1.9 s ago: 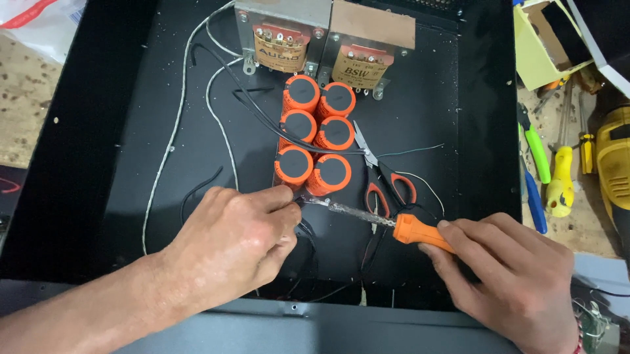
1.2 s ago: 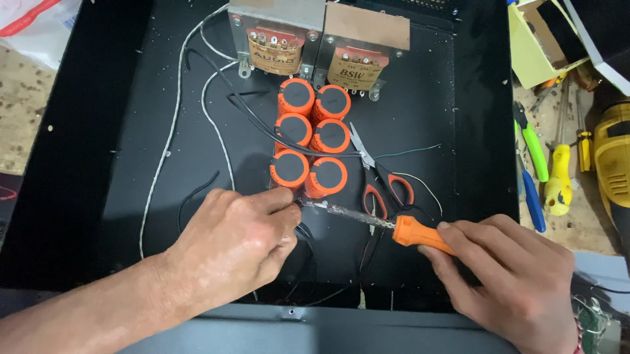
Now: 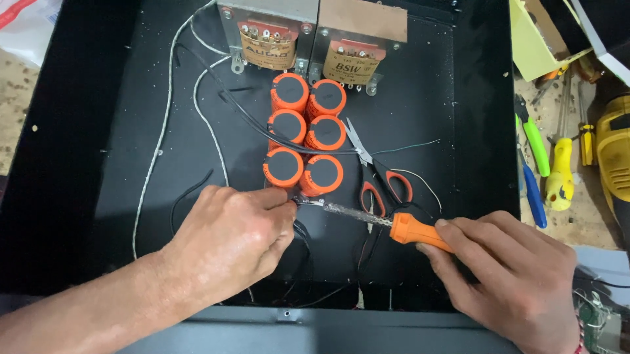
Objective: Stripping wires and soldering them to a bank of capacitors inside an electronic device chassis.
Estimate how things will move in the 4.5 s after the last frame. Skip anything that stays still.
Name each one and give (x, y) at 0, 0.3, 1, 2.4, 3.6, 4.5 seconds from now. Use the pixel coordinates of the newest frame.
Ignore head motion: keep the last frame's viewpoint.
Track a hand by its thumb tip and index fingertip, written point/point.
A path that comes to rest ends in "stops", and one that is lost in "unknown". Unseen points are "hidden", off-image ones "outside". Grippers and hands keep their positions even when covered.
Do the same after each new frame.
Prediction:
left hand: (277, 220)/(267, 229) (274, 219)/(264, 231) (274, 226)/(261, 236) (267, 222)/(287, 222) (271, 220)/(279, 232) (280, 217)/(282, 229)

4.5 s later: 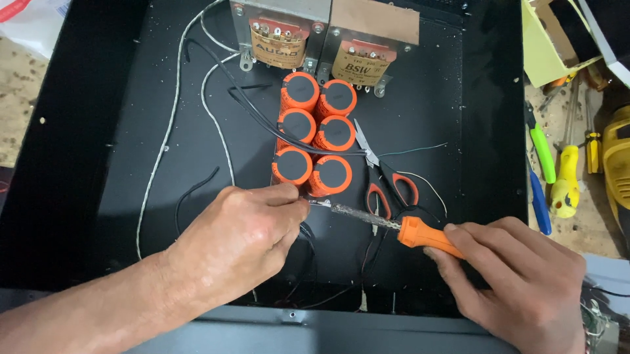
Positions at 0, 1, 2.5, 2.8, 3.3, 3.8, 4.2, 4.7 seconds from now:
orange-handled soldering iron: (411, 232) (411, 232) (452, 257) (465, 265) (459, 259) (465, 251) (436, 256) (424, 251)
thick black wire: (267, 122) (267, 122) (261, 92) (238, 91) (202, 91) (128, 158) (185, 140) (174, 100)
left hand: (287, 218)/(290, 230) (294, 218)/(298, 224) (300, 180)/(335, 148) (289, 167)/(327, 149) (286, 160)/(310, 148) (269, 220)/(288, 212) (285, 219)/(280, 224) (286, 205)/(291, 204)
right hand: (430, 255)/(448, 235) (430, 252)/(447, 234) (472, 282)/(492, 263) (485, 287)/(505, 272) (476, 281)/(496, 262) (483, 277)/(507, 257) (456, 276)/(474, 263) (443, 271)/(460, 246)

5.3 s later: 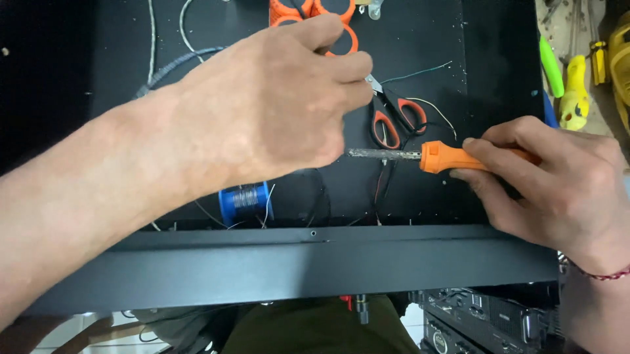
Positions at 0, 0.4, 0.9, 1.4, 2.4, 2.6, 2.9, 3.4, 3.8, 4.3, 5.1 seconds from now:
orange-handled soldering iron: (433, 156) (430, 154) (429, 151) (427, 146) (422, 150) (422, 150) (422, 151) stops
thick black wire: (197, 53) (198, 47) (278, 12) (275, 15) (260, 12) (257, 13) (246, 11) outside outside outside outside
left hand: (310, 87)/(288, 125) (292, 118)/(302, 119) (303, 101)/(294, 133) (306, 101)/(293, 130) (343, 103)/(308, 126) (338, 102)/(304, 125) (313, 102)/(287, 133) (309, 114)/(286, 141) (322, 121)/(293, 137) (328, 119)/(294, 138) (326, 110)/(290, 144)
right hand: (459, 166)/(468, 143) (452, 164)/(462, 144) (450, 160)/(462, 140) (448, 153)/(462, 134) (442, 163)/(453, 139) (442, 163)/(455, 140) (443, 167)/(456, 143) (448, 164)/(453, 145) (445, 168)/(451, 142) (446, 165)/(452, 147) (444, 175)/(449, 149)

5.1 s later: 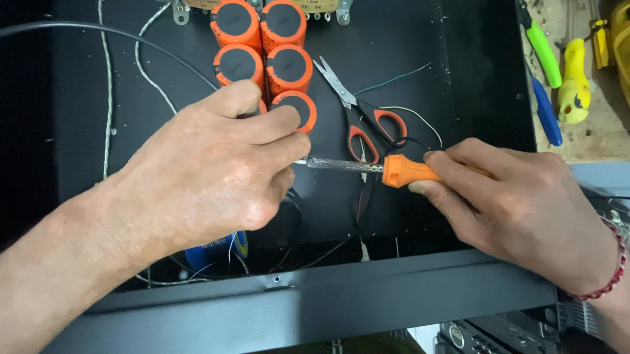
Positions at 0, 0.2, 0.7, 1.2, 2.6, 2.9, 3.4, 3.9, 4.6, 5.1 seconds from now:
thick black wire: (138, 38) (141, 38) (138, 40) (142, 43) (126, 55) (128, 55) (127, 53) (126, 53) (121, 42) (122, 42)
left hand: (287, 141)/(251, 181) (271, 139)/(246, 178) (276, 133)/(247, 178) (285, 136)/(252, 177) (284, 144)/(252, 181) (285, 143)/(258, 175) (282, 142)/(253, 180) (284, 144)/(254, 178) (275, 146)/(246, 184) (285, 149)/(258, 176)
right hand: (426, 194)/(429, 166) (424, 186)/(429, 166) (424, 181)/(431, 167) (423, 183)/(431, 167) (425, 190)/(430, 160) (422, 191)/(430, 163) (422, 188)/(429, 166) (423, 187)/(430, 167) (420, 181)/(433, 171) (421, 176)/(437, 155)

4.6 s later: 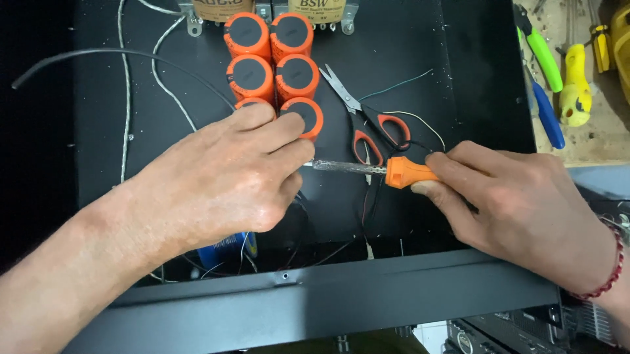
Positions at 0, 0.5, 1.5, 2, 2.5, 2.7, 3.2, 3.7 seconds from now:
orange-handled soldering iron: (399, 172) (398, 168) (396, 166) (397, 150) stops
thick black wire: (146, 55) (147, 56) (169, 79) (168, 77) stops
left hand: (285, 150)/(257, 186) (294, 153)/(269, 179) (299, 157)/(276, 178) (296, 155)/(277, 177) (300, 159)/(281, 177) (302, 155)/(282, 173) (304, 151)/(285, 169) (302, 153)/(277, 177)
right hand: (425, 183)/(436, 174) (425, 179)/(440, 159) (428, 184)/(431, 155) (425, 162)/(433, 134) (429, 157)/(432, 136) (428, 156)/(433, 136) (426, 163)/(431, 137) (424, 162)/(436, 142)

